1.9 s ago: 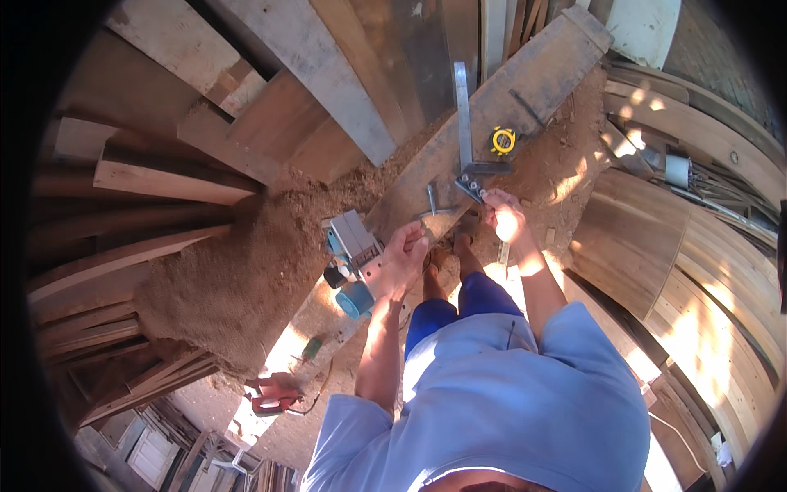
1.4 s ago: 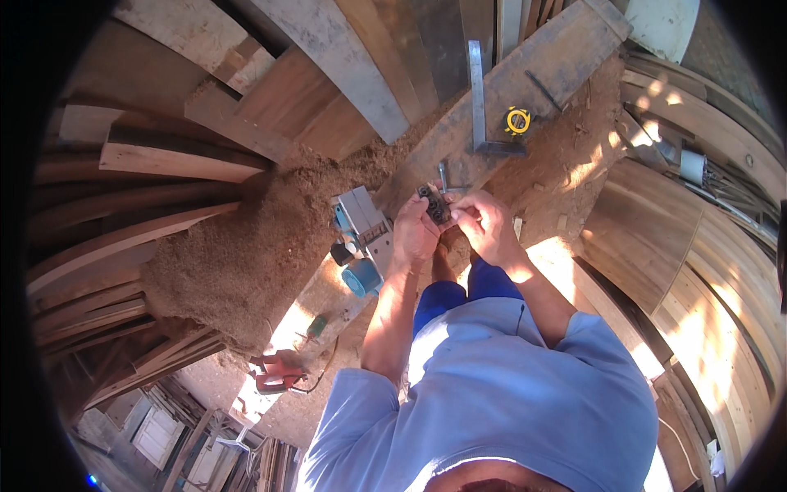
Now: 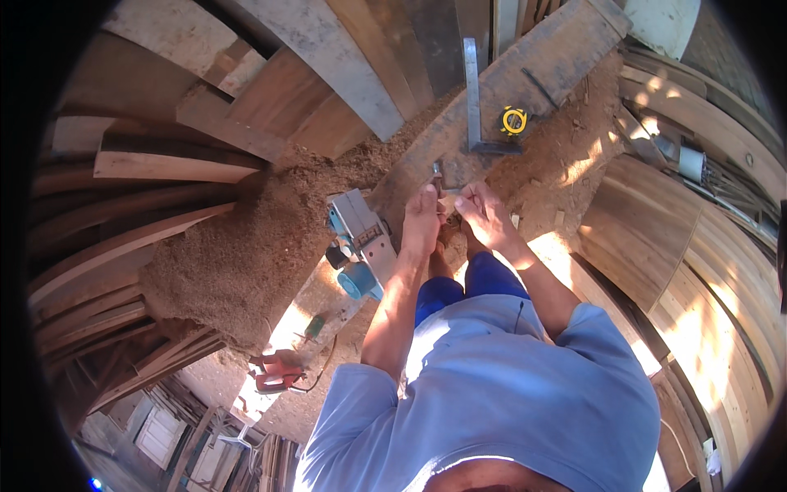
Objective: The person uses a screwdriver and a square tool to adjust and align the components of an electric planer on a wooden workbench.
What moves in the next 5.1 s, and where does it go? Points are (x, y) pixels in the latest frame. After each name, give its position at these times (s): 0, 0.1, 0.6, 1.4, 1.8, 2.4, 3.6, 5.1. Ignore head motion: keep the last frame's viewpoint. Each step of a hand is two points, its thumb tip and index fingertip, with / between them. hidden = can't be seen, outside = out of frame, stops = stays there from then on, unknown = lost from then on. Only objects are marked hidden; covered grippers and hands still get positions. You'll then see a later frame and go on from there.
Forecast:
teal and silver electric planer: (364, 245) (364, 245) (364, 245) (354, 261) (359, 256) (359, 258) (363, 243) (369, 247)
dark three-hole blade clamp plate: (440, 197) (461, 205) (464, 157) (459, 163) stops
silver planer blade: hidden hidden hidden hidden hidden (353, 249) (432, 224) (463, 154)
left hand: (439, 189)/(442, 180) (468, 206)/(459, 183) (396, 249)/(378, 234) (349, 252)/(340, 240) (352, 252)/(341, 239) (344, 258)/(346, 247) (405, 270)/(391, 251) (357, 247)/(329, 226)
right hand: (458, 202)/(460, 206) (464, 194)/(463, 203) (479, 162)/(481, 160) (373, 235)/(378, 236) (374, 233)/(384, 234) (362, 253)/(371, 245) (448, 206)/(446, 205) (405, 249)/(386, 232)

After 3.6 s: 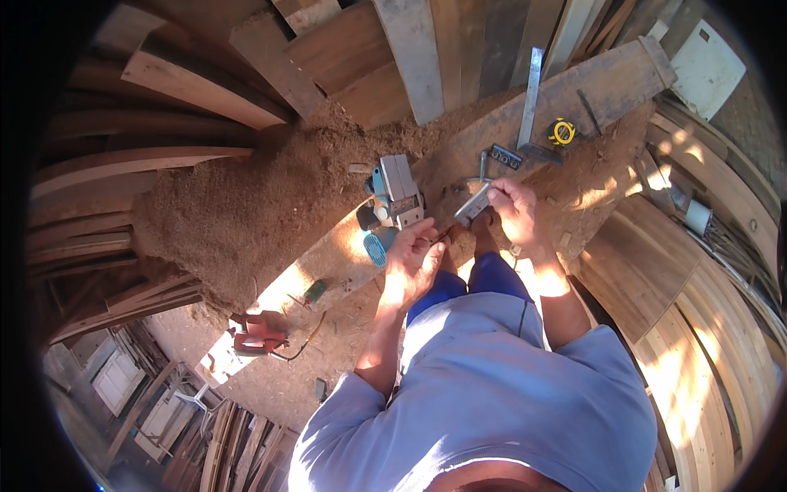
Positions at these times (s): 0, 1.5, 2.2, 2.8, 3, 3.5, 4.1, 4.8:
silver planer blade: (473, 205) (505, 149) stops
metal T-handle socket wrench: (483, 172) (483, 172) (483, 172) (483, 172) (483, 172) (483, 172) (484, 170) (439, 198)
left hand: (438, 245)/(425, 225) (384, 216)/(359, 189) (390, 226)/(362, 184) (387, 220)/(363, 183) (388, 219)/(363, 185) (391, 216)/(363, 186) stops
right hand: (491, 192)/(487, 191) (430, 229)/(413, 209) (429, 226)/(410, 202) (427, 221)/(411, 202) (433, 212)/(423, 200) (422, 224)/(412, 212) (481, 191)/(479, 178) (440, 200)/(434, 199)

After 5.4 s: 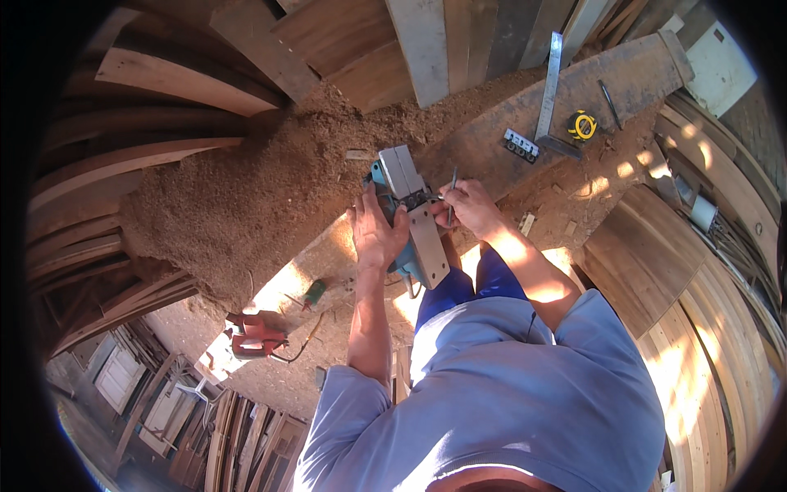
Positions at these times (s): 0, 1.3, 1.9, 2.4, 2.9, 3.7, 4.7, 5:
teal and silver electric planer: (409, 216) (408, 229) (408, 221) (409, 219) (410, 220) (405, 229) stops
left hand: (402, 211)/(368, 182) (452, 178)/(440, 174) (411, 151)/(403, 127) (399, 212)/(370, 185) (401, 210)/(372, 182) (438, 176)/(451, 149) (441, 189)/(438, 170) (452, 195)/(447, 176)
right hand: (444, 191)/(438, 195) (431, 195)/(435, 197) (443, 198)/(435, 187) (443, 198)/(433, 204) (441, 203)/(432, 199) (431, 197)/(427, 206) (425, 205)/(424, 206) (431, 207)/(429, 210)

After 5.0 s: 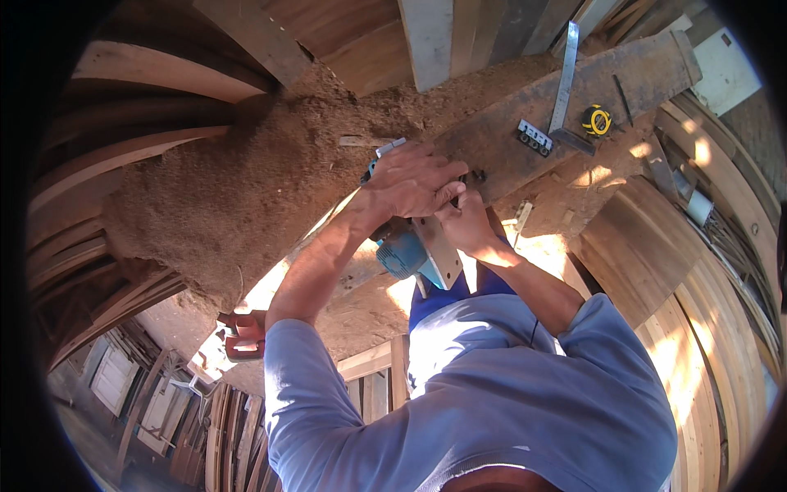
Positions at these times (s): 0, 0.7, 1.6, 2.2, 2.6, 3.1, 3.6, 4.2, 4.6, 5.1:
metal T-handle socket wrench: (454, 198) (452, 200) (451, 211) (458, 205) (444, 219) (445, 215) hidden hidden hidden hidden
left hand: (464, 190)/(457, 168) (464, 188)/(453, 174) (409, 214)/(377, 183) (407, 217)/(377, 182) (407, 216)/(379, 181) (408, 217)/(382, 180) (445, 196)/(447, 185) (457, 208)/(433, 196) (453, 220)/(429, 201) (440, 216)/(431, 183)
right hand: (438, 202)/(436, 204) (435, 206)/(433, 204) (447, 208)/(439, 213) (456, 207)/(447, 194) (443, 219)/(437, 199) (436, 213)/(427, 211) (428, 208)/(433, 201) (427, 220)/(428, 201) (427, 227)/(428, 214) (443, 228)/(422, 213)

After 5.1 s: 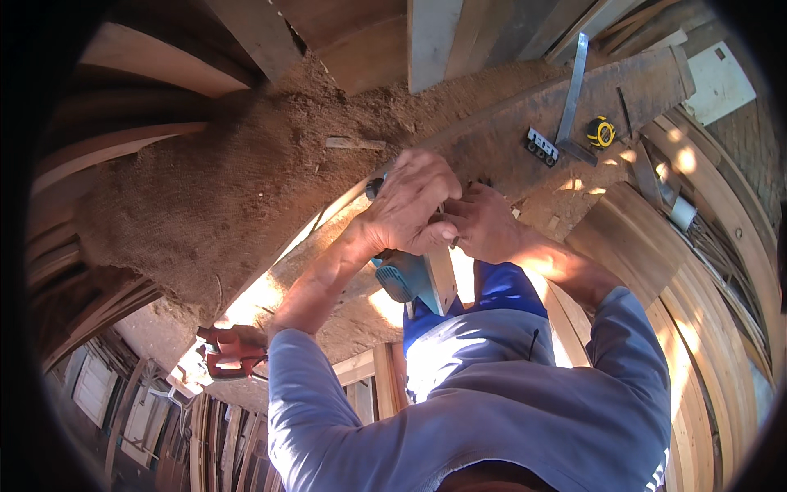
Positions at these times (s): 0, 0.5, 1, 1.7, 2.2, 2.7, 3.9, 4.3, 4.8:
teal and silver electric planer: (416, 252) (417, 232) stops
metal T-handle socket wrench: hidden (459, 209) (449, 224) (440, 226) (520, 166) stops
left hand: (459, 230)/(445, 191) (405, 237)/(371, 207) (407, 237)/(377, 203) (411, 231)/(380, 199) (410, 228)/(377, 198) stops
right hand: (448, 239)/(428, 223) (453, 216)/(438, 203) (439, 228)/(428, 220) (440, 232)/(429, 216) (514, 181)/(507, 163) (441, 212)/(444, 206) (429, 205)/(438, 204) stops

